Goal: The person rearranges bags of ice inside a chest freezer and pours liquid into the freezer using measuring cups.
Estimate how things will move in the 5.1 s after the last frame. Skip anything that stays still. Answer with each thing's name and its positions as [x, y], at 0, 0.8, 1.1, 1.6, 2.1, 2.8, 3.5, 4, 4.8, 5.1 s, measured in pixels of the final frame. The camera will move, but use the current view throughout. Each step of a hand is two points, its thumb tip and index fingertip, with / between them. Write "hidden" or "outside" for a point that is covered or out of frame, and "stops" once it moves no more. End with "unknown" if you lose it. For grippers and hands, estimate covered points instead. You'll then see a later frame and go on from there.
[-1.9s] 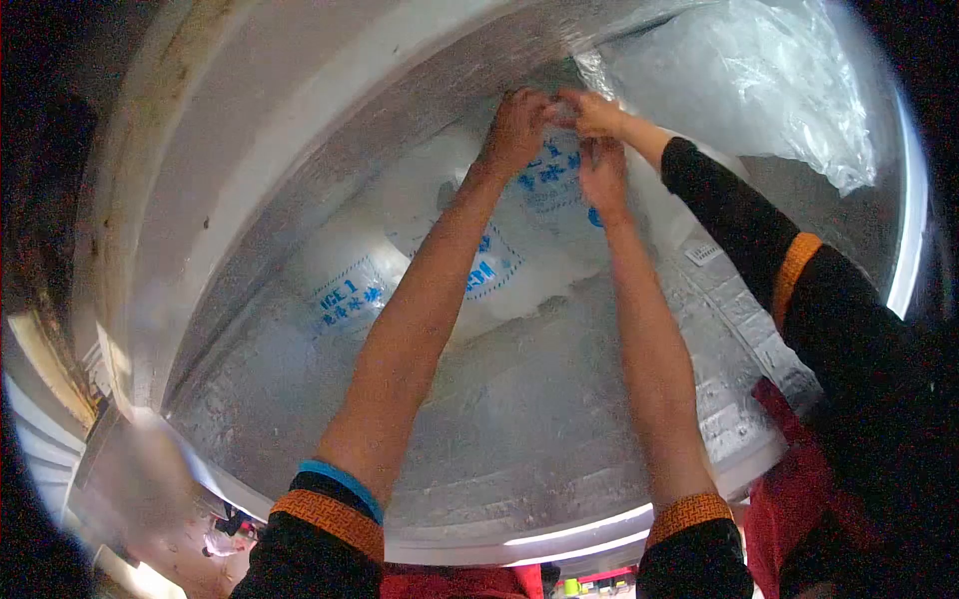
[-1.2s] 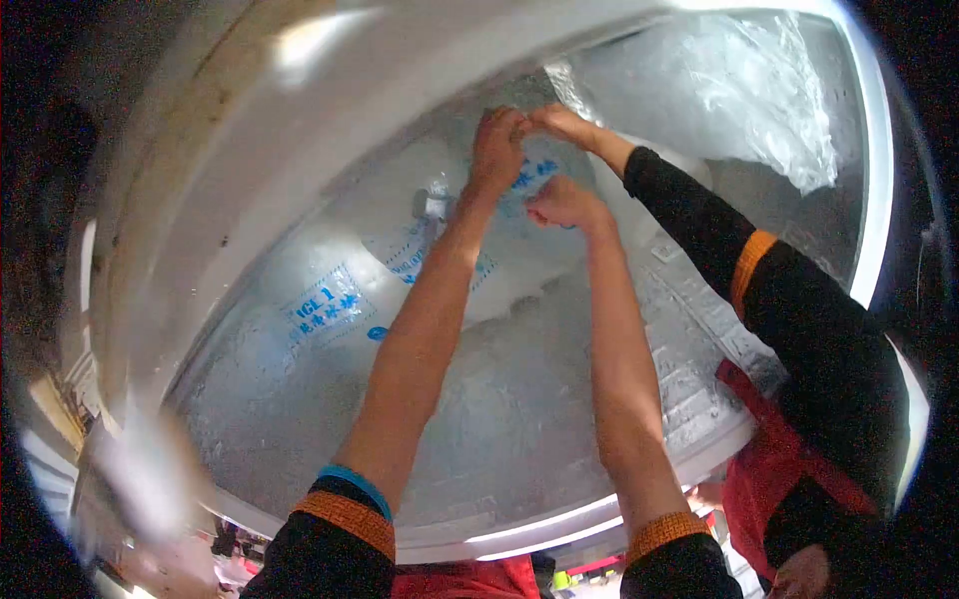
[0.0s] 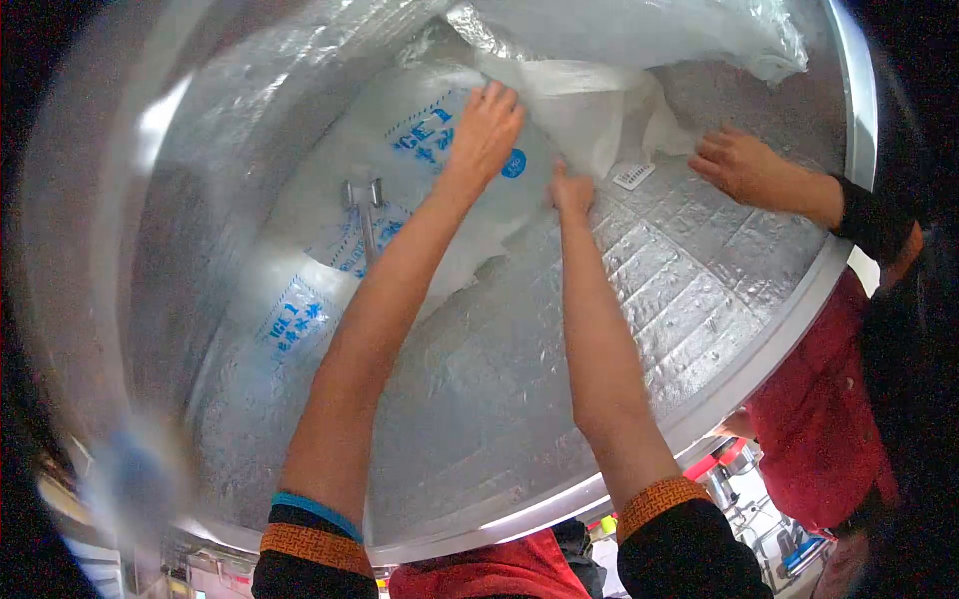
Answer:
translucent plastic measuring cup: hidden hidden hidden hidden hidden hidden [515, 104] [458, 54] hidden hidden
ice bag with blue print: [442, 138] [451, 135] [447, 134] [449, 134] [445, 155] [445, 155] [445, 155] [464, 136] [450, 135] [450, 138]
left hand: [508, 123]/[511, 115] [540, 152]/[531, 123] [533, 140]/[532, 116] [517, 145]/[520, 125] [337, 242]/[340, 217] [400, 372]/[362, 334] [483, 102]/[446, 47] [440, 101]/[440, 96] [438, 103]/[439, 93] [433, 110]/[438, 96]
right hand: [561, 163]/[565, 183] [591, 104]/[606, 120] [588, 119]/[594, 130] [540, 172]/[553, 170] [377, 260]/[391, 265] [379, 260]/[416, 260] [553, 112]/[571, 110] [465, 47]/[500, 46] [409, 42]/[420, 27] [415, 34]/[431, 26]

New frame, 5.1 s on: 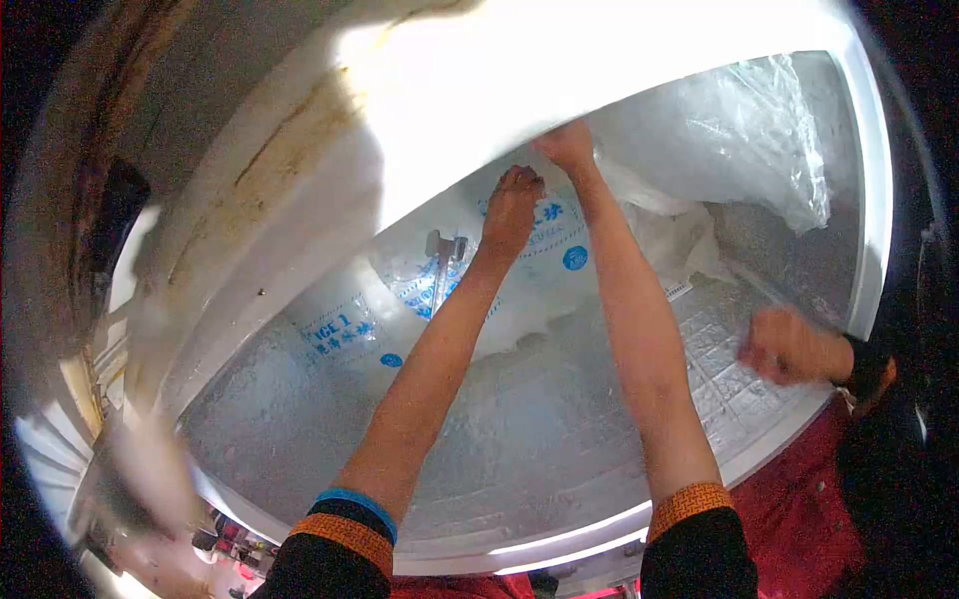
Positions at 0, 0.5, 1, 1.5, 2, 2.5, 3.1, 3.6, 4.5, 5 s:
translucent plastic measuring cup: hidden [578, 179] [603, 555] [541, 529] [526, 464] [541, 552] [577, 175] [532, 154] [563, 162] [621, 566]
left hand: [534, 197]/[541, 187] [522, 217]/[537, 197] [519, 219]/[540, 198] [503, 209]/[529, 180] [502, 188]/[533, 164] [502, 214]/[533, 188] [508, 215]/[532, 190] stops
right hand: [534, 125]/[546, 120] [620, 197]/[609, 199] outside/[612, 589] [535, 556]/[532, 556] [530, 460]/[533, 464] [557, 567]/[551, 565] [586, 173]/[604, 166] [539, 129]/[549, 140] [601, 183]/[595, 190] [650, 593]/[648, 591]

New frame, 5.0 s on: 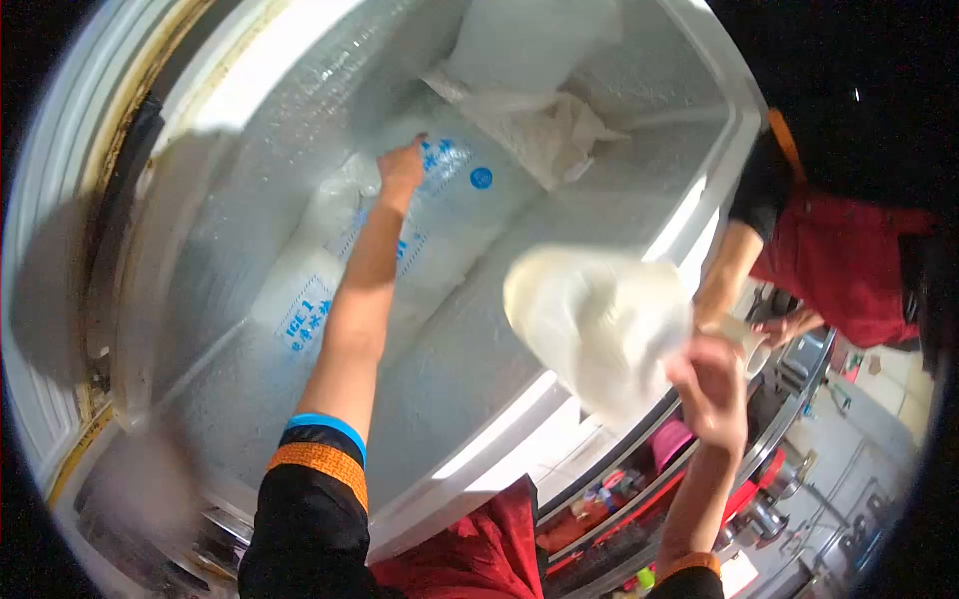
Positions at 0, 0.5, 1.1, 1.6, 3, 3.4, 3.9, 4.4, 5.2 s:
translucent plastic measuring cup: [596, 329] [552, 423] [592, 441] [649, 463] [408, 109] [426, 104] [446, 87] [571, 489] [495, 429]
left hand: [411, 159]/[424, 132] [404, 151]/[425, 127] [409, 165]/[422, 130] [408, 158]/[422, 133] [410, 165]/[421, 134] [414, 163]/[423, 135] [412, 158]/[426, 139] [408, 158]/[421, 128] [428, 181]/[436, 146]
right hand: [664, 357]/[661, 356] [569, 446]/[561, 454] [512, 414]/[515, 414] [683, 499]/[680, 486] [402, 87]/[400, 88] [437, 87]/[438, 94] [522, 121]/[523, 140] [595, 517]/[596, 516] [505, 411]/[503, 416]

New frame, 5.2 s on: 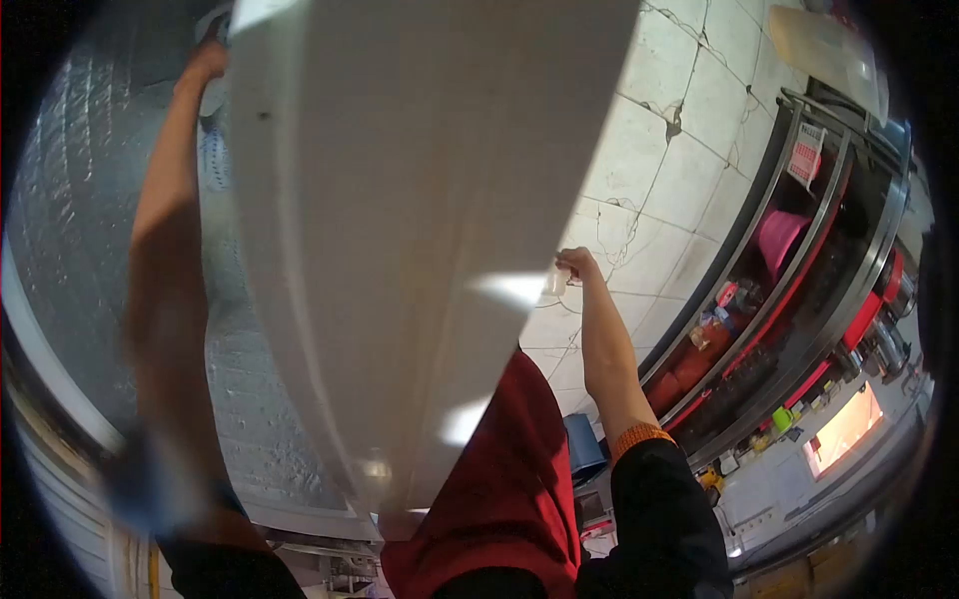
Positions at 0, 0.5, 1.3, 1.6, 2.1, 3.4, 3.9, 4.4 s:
translucent plastic measuring cup: [553, 280] [664, 332] [209, 5] [207, 19] [197, 13] [655, 356] [555, 234] [583, 251]
ice bag with blue print: [271, 16] [269, 16] [248, 19] [247, 21] [244, 19] [258, 28] stops
left hand: [256, 45]/[247, 12] [229, 48]/[223, 14] [220, 56]/[216, 20] [219, 57]/[217, 21] [215, 56]/[212, 21] [238, 215]/[256, 185] [198, 401]/[177, 366] [413, 433]/[255, 367]
right hand: [556, 251]/[556, 259] [720, 437]/[705, 428] outside outside/[205, 4] outside [711, 397]/[693, 415] [560, 234]/[555, 238] [597, 252]/[590, 254]

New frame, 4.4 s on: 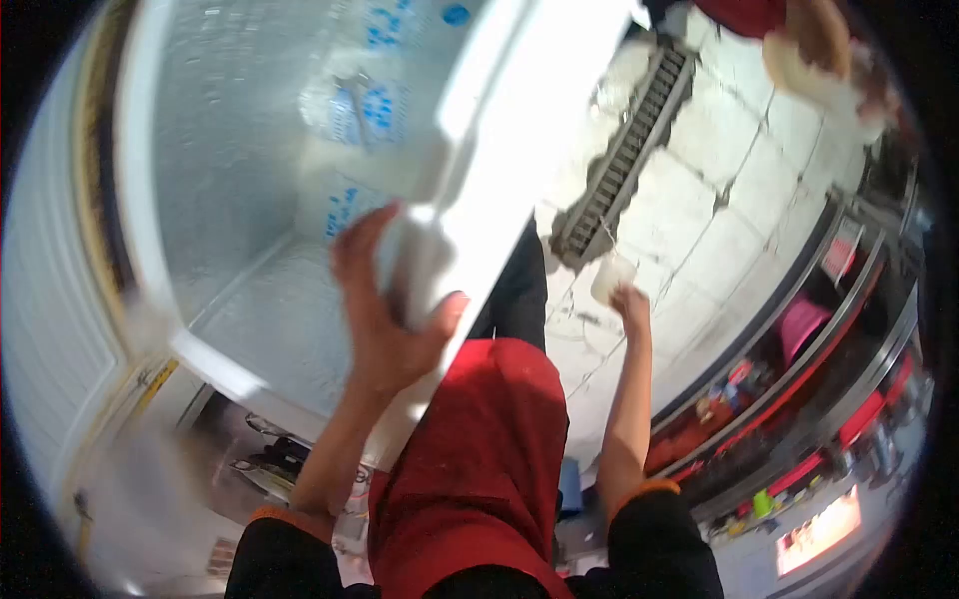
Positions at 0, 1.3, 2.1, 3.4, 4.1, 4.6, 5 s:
translucent plastic measuring cup: [611, 280] [346, 2] outside [597, 271] [603, 362] outside [350, 1]
left hand: [465, 294]/[394, 212] [433, 287]/[400, 210] [418, 285]/[350, 192] [480, 278]/[395, 220] [433, 304]/[346, 234] [412, 274]/[346, 201] [428, 274]/[381, 199]
right hand: [623, 283]/[617, 285] outside outside [601, 262]/[595, 266] [781, 583]/[742, 539] outside outside

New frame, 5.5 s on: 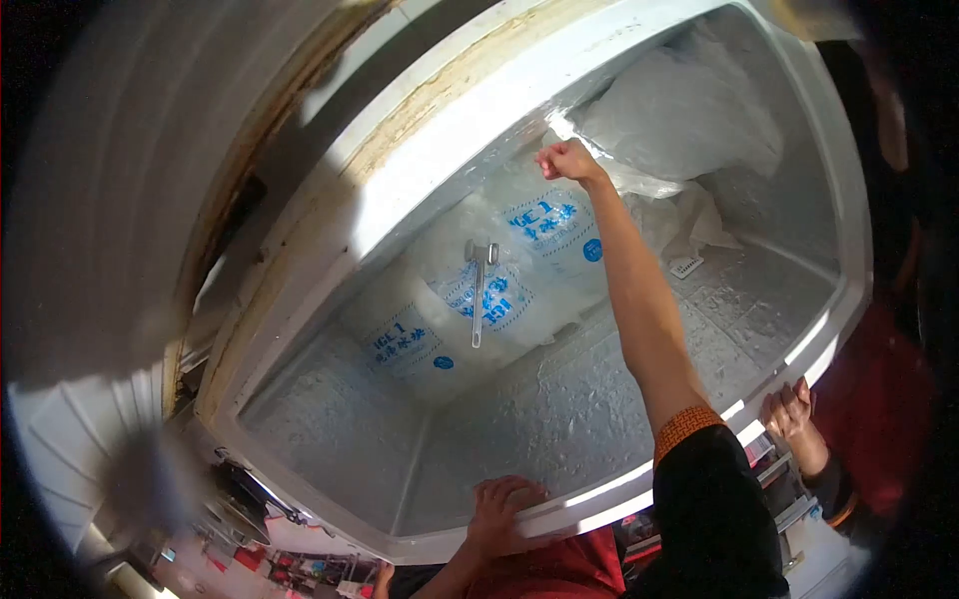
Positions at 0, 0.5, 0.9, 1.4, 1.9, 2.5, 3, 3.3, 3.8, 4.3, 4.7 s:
translucent plastic measuring cup: [524, 162] [624, 262] [628, 583] [570, 446] [563, 452] [649, 375] [535, 169] [524, 168] [552, 162] [662, 534] [610, 514]
left hand: [554, 531]/[542, 492] [555, 547]/[541, 523] [556, 534]/[541, 508] [557, 531]/[531, 487] [553, 530]/[535, 492] [555, 554]/[538, 522] [554, 533]/[536, 490] [549, 525]/[531, 489] [554, 533]/[536, 494] [555, 537]/[535, 515] [550, 524]/[538, 502]
right hand: [541, 154]/[538, 161] [651, 305]/[647, 315] outside [570, 452]/[563, 455] [571, 447]/[568, 448] [675, 424]/[667, 423] [543, 163]/[550, 170] [536, 151]/[538, 158] [571, 172]/[574, 185] [675, 569]/[663, 567] [607, 536]/[597, 543]

